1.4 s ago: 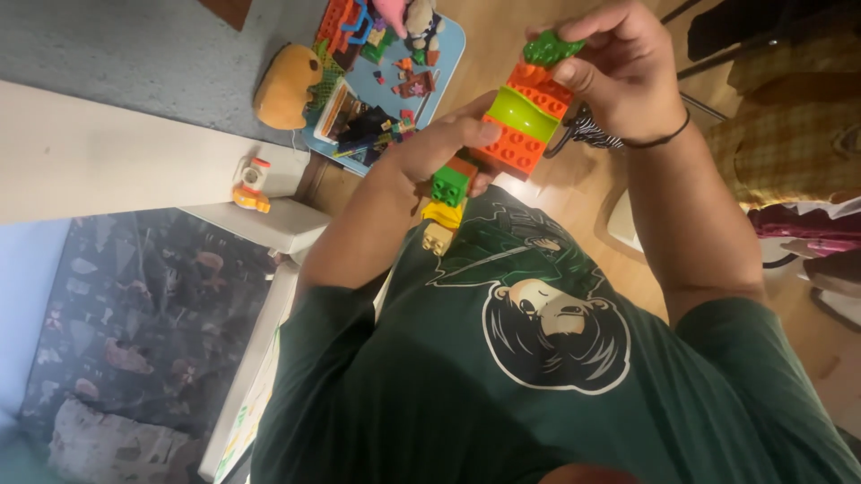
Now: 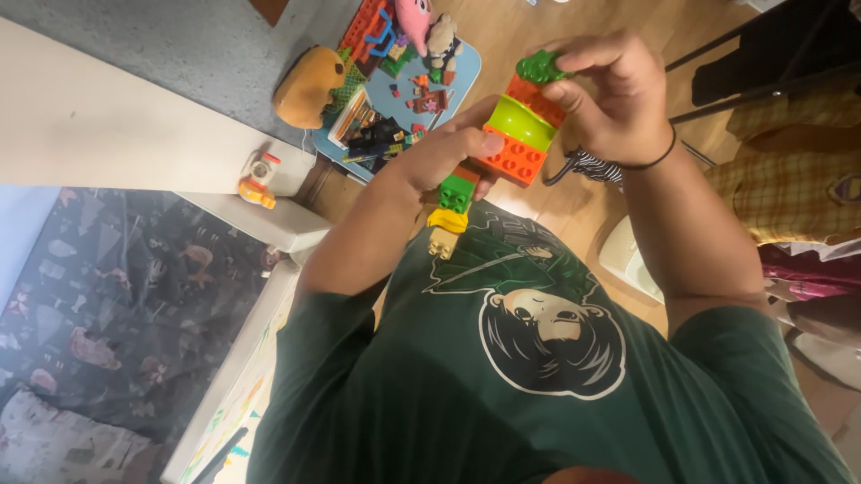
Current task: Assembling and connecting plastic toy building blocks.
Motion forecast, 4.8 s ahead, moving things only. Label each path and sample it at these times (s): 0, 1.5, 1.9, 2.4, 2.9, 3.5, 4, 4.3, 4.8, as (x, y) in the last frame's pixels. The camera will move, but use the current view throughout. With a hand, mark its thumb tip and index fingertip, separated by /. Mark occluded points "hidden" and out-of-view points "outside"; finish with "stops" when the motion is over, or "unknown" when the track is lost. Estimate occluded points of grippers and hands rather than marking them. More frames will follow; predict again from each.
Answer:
orange and lime block assembly: (521, 129) (544, 82) (528, 93) (523, 95) (522, 93) (522, 84) (506, 62) (469, 42) (469, 23)
dark green leaf piece: (540, 66) (575, 12) (557, 31) (547, 38) (550, 44) (552, 30) (515, 5) outside (434, 11)
green, yellow and tan block stack: (451, 215) (476, 172) (471, 181) (471, 187) (465, 186) (471, 179) (478, 172) (496, 141) (562, 90)
left hand: (494, 143)/(531, 115) (503, 58)/(550, 87) (496, 72)/(534, 93) (501, 89)/(535, 76) (498, 84)/(535, 74) (500, 80)/(528, 72) (483, 63)/(505, 53) (449, 54)/(476, 56) (456, 26)/(467, 4)
right hand: (545, 92)/(567, 70) (590, 19)/outside (553, 47)/(560, 15) (541, 64)/(554, 31) (553, 71)/(557, 31) (545, 59)/(554, 14) (574, 66)/(596, 5) (523, 148)/(520, 83) (564, 123)/(541, 74)

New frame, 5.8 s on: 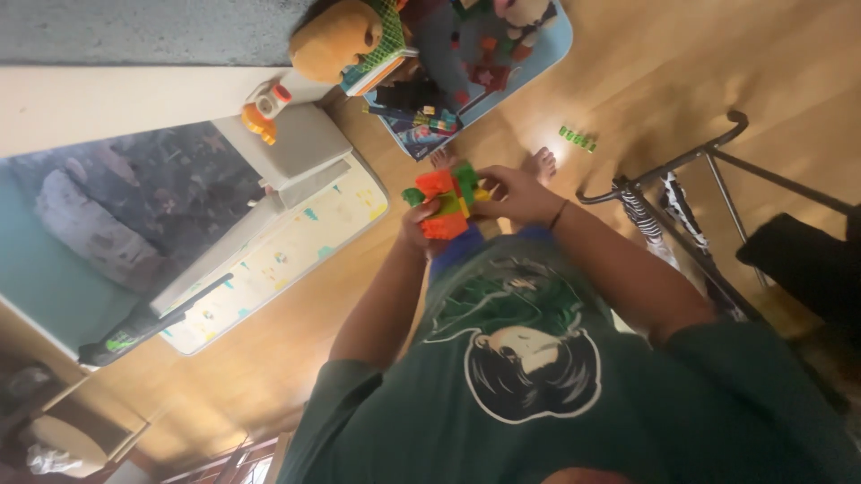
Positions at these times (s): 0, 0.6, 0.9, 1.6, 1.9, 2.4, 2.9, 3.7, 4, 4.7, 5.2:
orange and lime block assembly: (443, 204) (405, 170) (380, 167) (381, 151) (385, 155) (389, 159) (399, 162) (403, 167) (403, 168) (402, 165) (411, 178)
dark green leaf piece: (413, 196) (386, 168) (361, 165) (364, 148) (367, 151) (372, 155) (381, 157) (385, 163) (386, 164) (385, 160) (393, 173)
green, yellow and tan block stack: (472, 188) (450, 67) (440, 58) (430, 45) stops
left hand: (431, 204)/(460, 177) (394, 167)/(415, 159) (371, 160)/(395, 144) (369, 141)/(400, 134) (375, 144)/(403, 139) (380, 149)/(407, 144) (392, 155)/(415, 147) (395, 159)/(417, 152) (396, 160)/(417, 155) (393, 156)/(416, 151) (404, 170)/(421, 166)
right hand: (477, 206)/(474, 174) (443, 77)/(449, 64) (437, 68)/(437, 58) (430, 45)/(425, 39) (428, 39)/(429, 30) (461, 42)/(457, 38) (501, 48)/(493, 48) (469, 53)/(477, 48) (467, 53)/(471, 49) (461, 47)/(462, 46) (453, 81)/(452, 82)

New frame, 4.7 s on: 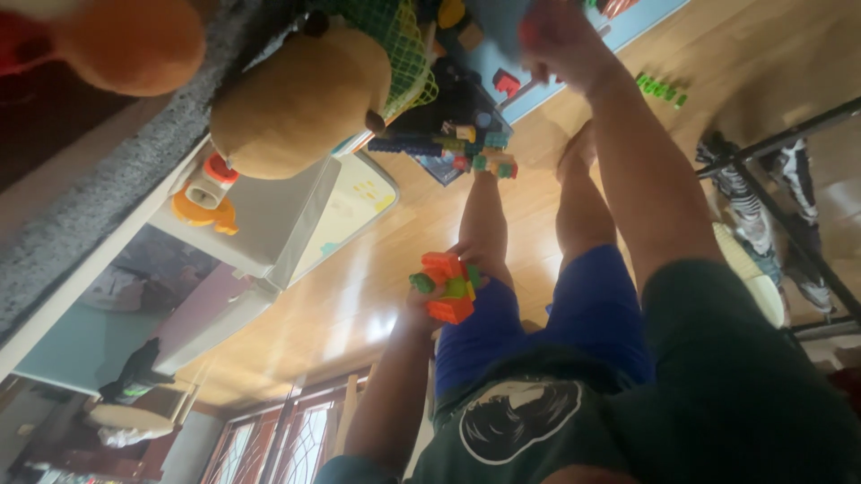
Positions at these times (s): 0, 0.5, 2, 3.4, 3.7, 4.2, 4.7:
orange and lime block assembly: (451, 286) (462, 290) (465, 294) (487, 268) (508, 273) (514, 265) (508, 250)
dark green leaf piece: (422, 282) (434, 284) (438, 289) (463, 264) (486, 266) (497, 257) (490, 242)
small red block: (506, 83) hidden (519, 90) (597, 146) (620, 123) (609, 77) (592, 63)
small dark toy figure: hidden hidden hidden hidden (633, 155) (611, 115) hidden
left hand: (438, 287)/(462, 244) (453, 288)/(469, 256) (455, 297)/(478, 252) (479, 271)/(491, 250) (498, 272)/(509, 254) (507, 263)/(516, 244) (500, 251)/(506, 228)
right hand: (522, 52)/(524, 48) (496, 84)/(492, 82) (499, 106)/(497, 94) (605, 164)/(592, 142) (629, 133)/(620, 129) (594, 87)/(600, 80) (586, 57)/(594, 64)

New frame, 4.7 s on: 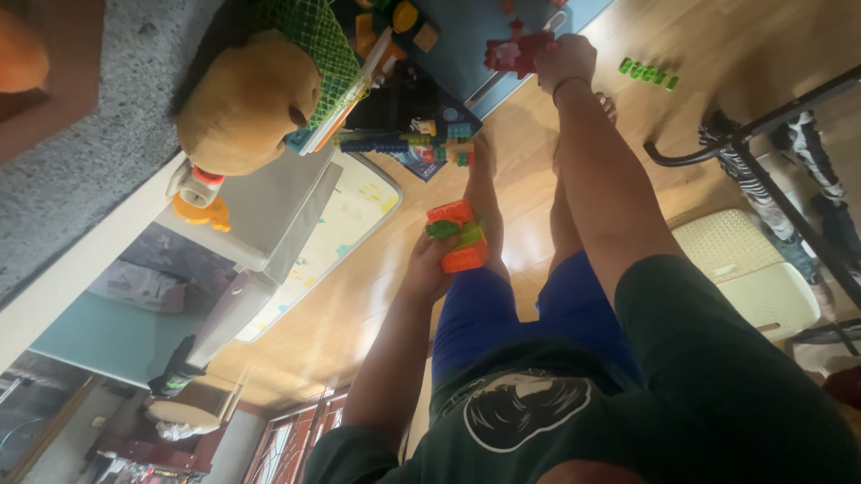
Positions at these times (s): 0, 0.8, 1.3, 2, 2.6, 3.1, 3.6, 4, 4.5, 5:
orange and lime block assembly: (459, 237) (460, 236) (463, 245) (477, 242) (457, 247) (454, 243) (456, 236) (468, 267) (516, 147) (474, 36)
dark green leaf piece: (441, 230) (446, 230) (449, 240) (462, 233) (444, 241) (442, 237) (444, 227) (457, 256) (514, 133) (462, 39)
small red block: (538, 56) (515, 38) (517, 52) (544, 99) (541, 60) (538, 27) (567, 102) (595, 184) (654, 207) (671, 197)
dark red piece with pink star: (517, 54) (477, 29) (483, 31) (501, 47) stops
small dark toy figure: hidden hidden hidden hidden hidden hidden (547, 134) (561, 209) (628, 231) (650, 229)
left hand: (450, 237)/(457, 216) (453, 239)/(456, 215) (457, 246)/(458, 222) (470, 243)/(474, 220) (450, 248)/(452, 225) (449, 246)/(452, 224) (447, 240)/(449, 211) (462, 276)/(457, 224) (513, 152)/(504, 125) (467, 44)/(443, 23)
right hand: (540, 50)/(550, 57) (495, 35)/(517, 35) (504, 43)/(522, 42) (522, 95)/(533, 87) (493, 39)/(494, 39) (525, 24)/(538, 23) (539, 103)/(549, 101) (588, 200)/(574, 184) (642, 214)/(638, 198) (645, 208)/(648, 198)

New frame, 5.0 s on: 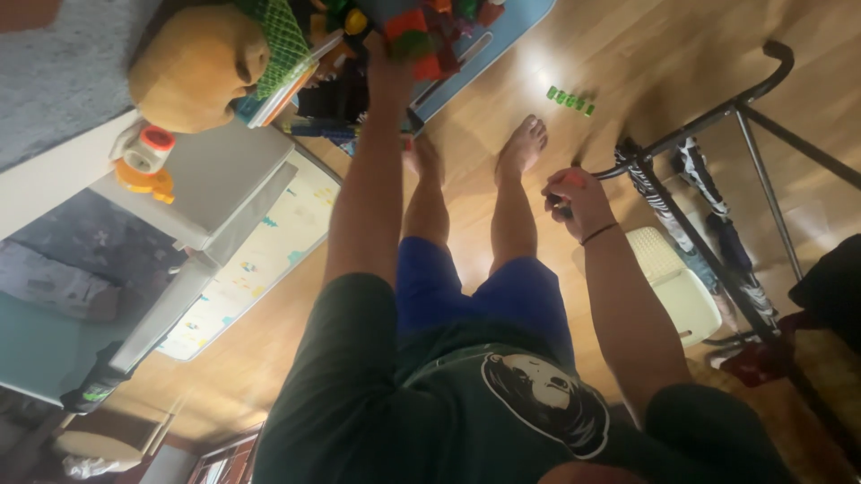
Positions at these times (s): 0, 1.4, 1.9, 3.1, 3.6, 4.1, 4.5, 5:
orange and lime block assembly: (421, 44) hidden hidden hidden hidden (371, 41) stops
small red block: (573, 179) (566, 181) (566, 182) hidden (558, 124) (675, 380) outside outside
brown tree trunk block: hidden hidden hidden (418, 63) (479, 132) (518, 360) outside outside
lime green ladder bridge piece: (570, 101) (570, 101) (570, 101) (564, 110) (542, 124) (643, 445) outside outside
right hand: (553, 188)/(556, 180) (544, 188)/(546, 180) (544, 191)/(546, 182) (557, 116)/(567, 96) (548, 123)/(552, 115) (654, 408)/(583, 381) outside outside

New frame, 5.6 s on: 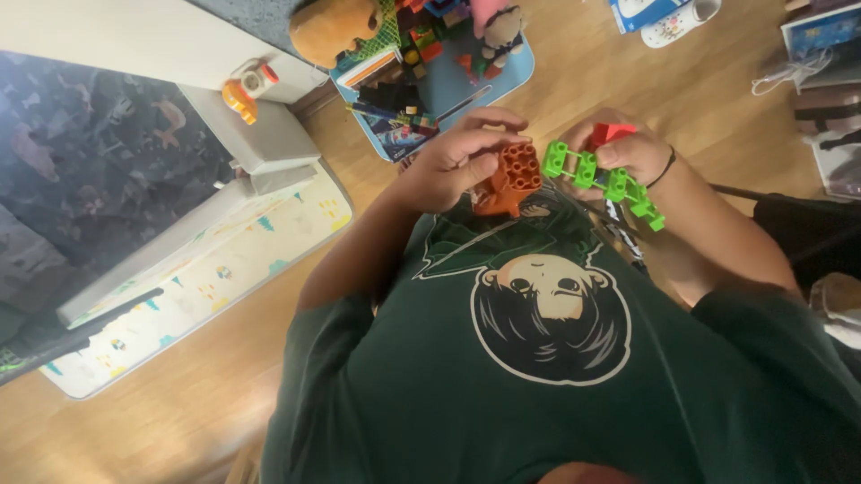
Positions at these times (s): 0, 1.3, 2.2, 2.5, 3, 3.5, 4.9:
small red block: (613, 134) (595, 133) (587, 130) (591, 128) (586, 128) (581, 134) (562, 80)
brown tree trunk block: (509, 179) (505, 131) (507, 135) (509, 155) (505, 153) (508, 150) (492, 124)
lime green ladder bridge piece: (604, 181) (567, 182) (560, 179) (562, 176) (547, 171) (542, 177) (533, 133)
left hand: (497, 166)/(521, 143) (526, 171)/(526, 128) (522, 172)/(520, 128) (528, 177)/(521, 120) (521, 169)/(519, 120) (516, 167)/(521, 127) (502, 147)/(501, 108)
right hand: (605, 158)/(576, 176) (567, 153)/(547, 152) (559, 151)/(548, 152) (563, 146)/(551, 150) (552, 143)/(555, 156) (547, 154)/(535, 148) (541, 118)/(530, 112)

